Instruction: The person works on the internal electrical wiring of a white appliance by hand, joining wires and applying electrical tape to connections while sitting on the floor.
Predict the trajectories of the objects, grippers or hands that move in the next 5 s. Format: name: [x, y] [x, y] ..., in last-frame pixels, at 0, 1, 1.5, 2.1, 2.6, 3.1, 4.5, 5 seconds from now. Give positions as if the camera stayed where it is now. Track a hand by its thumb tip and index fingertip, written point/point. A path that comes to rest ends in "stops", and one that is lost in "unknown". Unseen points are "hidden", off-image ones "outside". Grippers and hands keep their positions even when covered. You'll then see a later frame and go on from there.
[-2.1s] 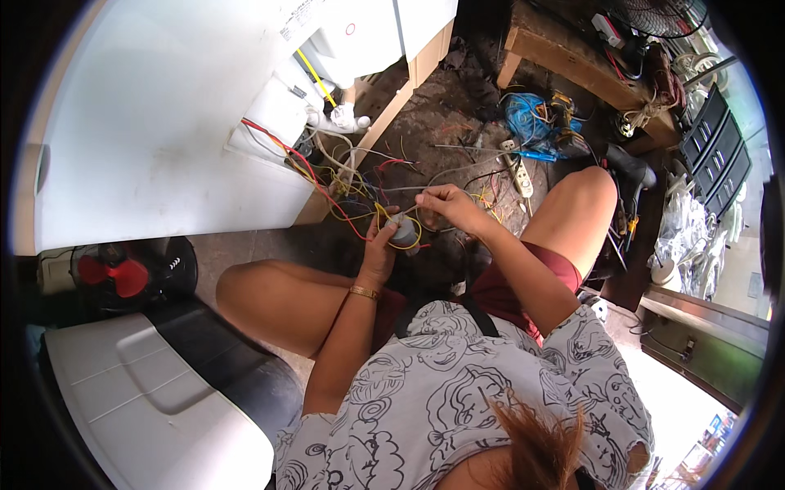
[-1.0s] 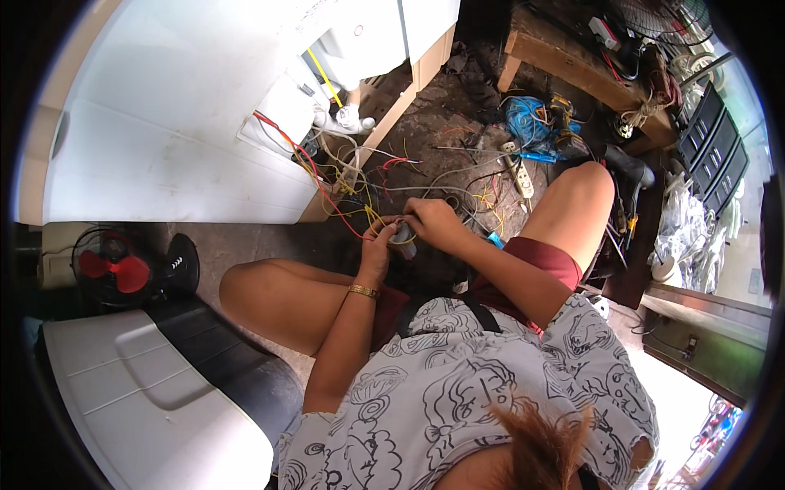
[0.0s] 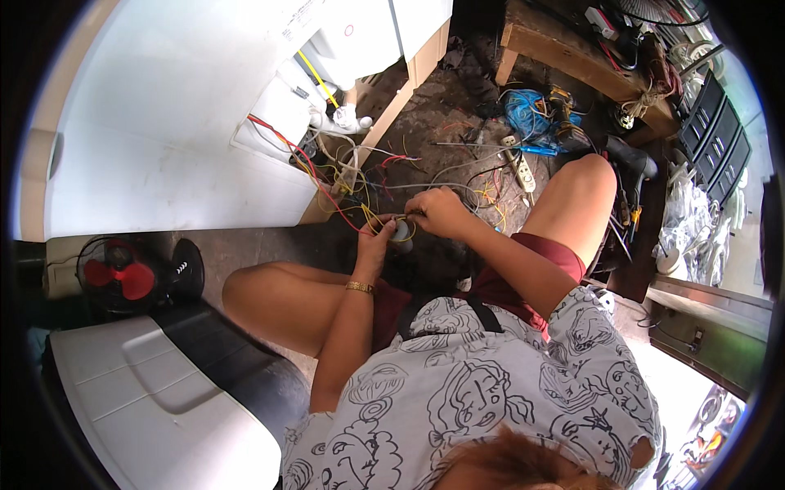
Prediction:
gray cylindrical capacitor: [400, 229] [394, 225] [391, 235] [373, 245] hidden hidden [371, 242] [371, 242]
bundle of colored appliance wires: [363, 203] [365, 201] [362, 202] [361, 199] [371, 190] [367, 190] [370, 184] [372, 185]
left hand: [394, 221]/[397, 217] [400, 225]/[400, 221] [376, 229]/[381, 224] [357, 234]/[355, 231] [363, 211]/[346, 208] [375, 209]/[371, 200] [383, 149]/[388, 152] [380, 148]/[382, 144]
right hand: [412, 219]/[410, 214] [401, 214]/[403, 210] [408, 242]/[407, 236] [391, 208]/[389, 197] [411, 182]/[406, 186] [416, 170]/[421, 164] [399, 148]/[395, 139] [394, 141]/[395, 149]

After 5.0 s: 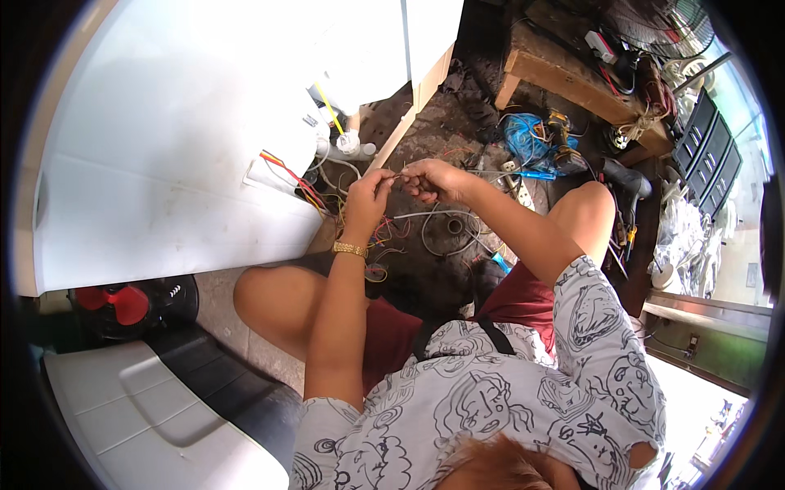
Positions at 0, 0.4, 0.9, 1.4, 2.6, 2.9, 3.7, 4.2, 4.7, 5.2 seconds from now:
bundle of colored appliance wires: [380, 217] [381, 213] [387, 212] [388, 212] [384, 220] [353, 216] [349, 207] stops
black electrical tape roll: [454, 225] [454, 225] [454, 225] [454, 225] [450, 222] [435, 207] [412, 193] stops
left hand: [389, 179]/[391, 175] [385, 180]/[391, 181] [393, 184]/[393, 184] [393, 181]/[392, 181] [385, 172]/[387, 171] [399, 184]/[391, 167] [400, 189]/[398, 184] [397, 190]/[393, 185] [401, 191]/[400, 185] [395, 189]/[391, 188]
right hand: [402, 171]/[404, 180] [402, 177]/[399, 166] [403, 176]/[404, 175] [398, 182]/[400, 174] [450, 231]/[448, 223] [439, 217]/[439, 196] [423, 206]/[420, 190] stops

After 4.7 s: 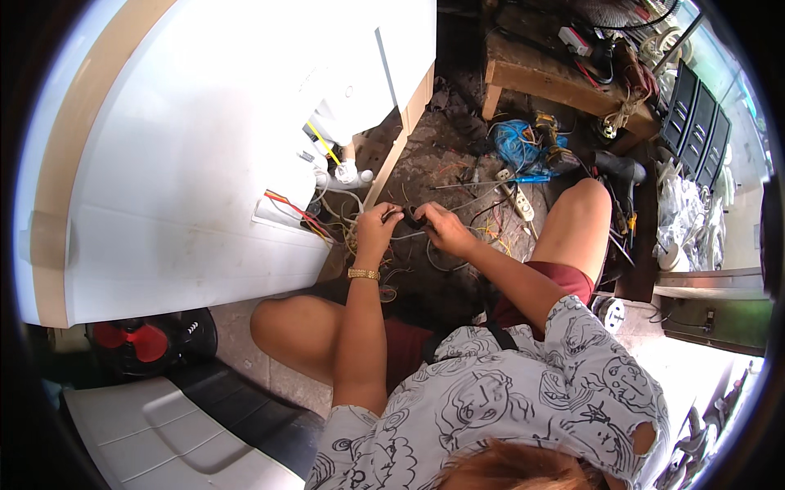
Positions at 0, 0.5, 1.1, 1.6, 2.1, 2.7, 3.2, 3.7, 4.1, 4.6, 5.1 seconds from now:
black electrical tape roll: [413, 217] [413, 220] [412, 217] [410, 207] [408, 210] [413, 211] [417, 198] [412, 221] [391, 187] [413, 210] [397, 187]
left hand: [400, 214]/[398, 208] [394, 212]/[391, 211] [398, 214]/[394, 211] [397, 212]/[394, 210] [386, 208]/[383, 206] [394, 211]/[393, 204] [403, 212]/[404, 208] [390, 211]/[392, 206] [395, 218]/[396, 214] [394, 211]/[397, 208] [406, 217]/[407, 213]
right hand: [429, 229]/[419, 216] [427, 228]/[419, 215] [426, 229]/[419, 215] [408, 219]/[405, 202] [407, 210]/[407, 206] [401, 205]/[403, 204] [412, 195]/[414, 178] [426, 229]/[415, 201] [402, 186]/[396, 164] [406, 219]/[408, 205] [408, 196]/[395, 176]

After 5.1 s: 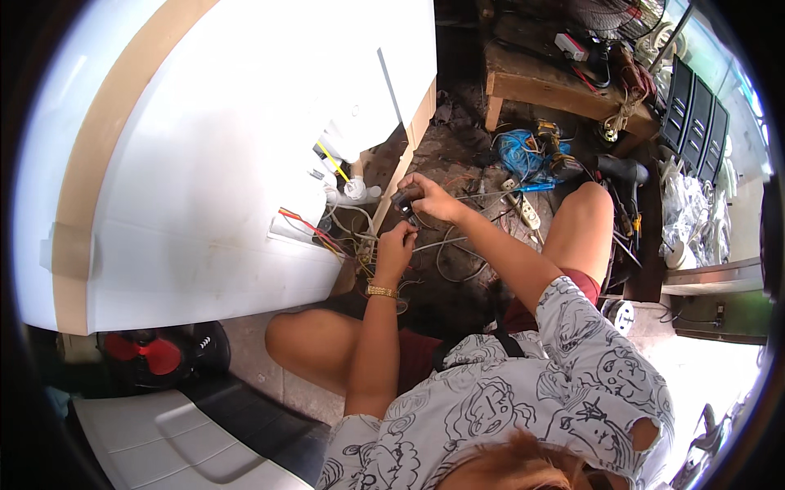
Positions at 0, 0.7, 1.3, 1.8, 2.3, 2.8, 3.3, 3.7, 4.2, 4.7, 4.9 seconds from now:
bundle of colored appliance wires: [365, 250] [363, 250] [356, 253] [356, 256] [359, 251] [355, 252] stops
black electrical tape roll: [401, 203] [405, 202] [414, 227] [401, 232] [402, 204] [425, 244] [390, 201] [414, 222] [395, 234] [389, 188] [389, 227]
left hand: [412, 232]/[413, 228] [409, 231]/[411, 228] [400, 230]/[404, 226] [397, 232]/[394, 228] [403, 234]/[406, 231] [397, 229]/[395, 225] [393, 234]/[391, 230] [395, 229]/[397, 226] [383, 223]/[380, 219] [390, 230]/[391, 225] [384, 225]/[384, 220]
right hand: [412, 212]/[399, 192] [418, 202]/[410, 182] [436, 228]/[423, 214] [426, 235]/[415, 215] [419, 208]/[409, 186] [448, 250]/[430, 234] [415, 215]/[399, 186] [437, 230]/[422, 213] [424, 243]/[408, 221] [408, 199]/[398, 172] [421, 234]/[404, 210]

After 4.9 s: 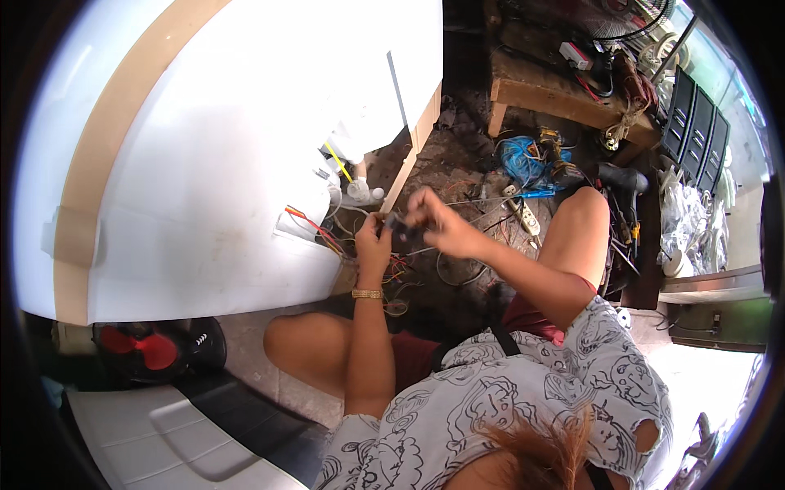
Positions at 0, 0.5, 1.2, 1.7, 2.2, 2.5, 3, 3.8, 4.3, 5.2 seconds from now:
black electrical tape roll: [396, 225] [397, 198] [410, 232] [414, 247] [407, 248] [390, 246] [403, 229] [396, 219] [416, 235] [425, 233]
left hand: [390, 224]/[390, 218] [395, 229]/[394, 228] [401, 231]/[402, 227] [399, 235]/[401, 233] [413, 250]/[402, 247] [398, 243]/[386, 241] [401, 223]/[400, 218] [393, 222]/[373, 204] [406, 227]/[406, 219] [421, 220]/[412, 225]
right hand: [427, 233]/[411, 209] [419, 210]/[412, 178] [408, 236]/[411, 223] [407, 236]/[409, 236] [406, 232]/[407, 237] [417, 237]/[419, 235] [413, 246]/[410, 240] [413, 241]/[415, 236] [408, 226]/[411, 228] [427, 243]/[420, 225]

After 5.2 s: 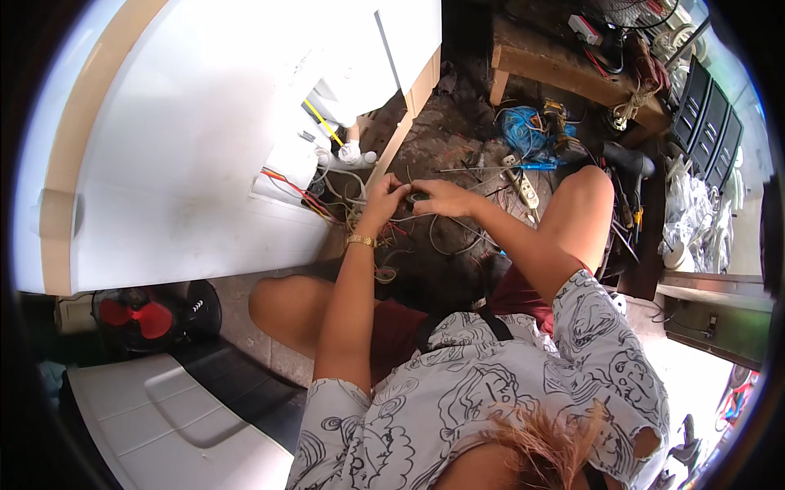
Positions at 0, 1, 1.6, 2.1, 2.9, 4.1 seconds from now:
bundle of colored appliance wires: [353, 217] [358, 212] [354, 217] [370, 232] [372, 229] [366, 216]
black electrical tape roll: [415, 200] hidden [399, 209] hidden hidden hidden
left hand: [411, 186]/[402, 191] [408, 189]/[393, 174] [395, 212]/[391, 199] [388, 201]/[385, 202] [396, 183]/[387, 171] [359, 231]/[351, 224]
right hand: [415, 211]/[409, 192] [412, 188]/[415, 199] [400, 194]/[406, 204] [397, 202]/[400, 196] [413, 188]/[412, 179] [371, 191]/[375, 184]

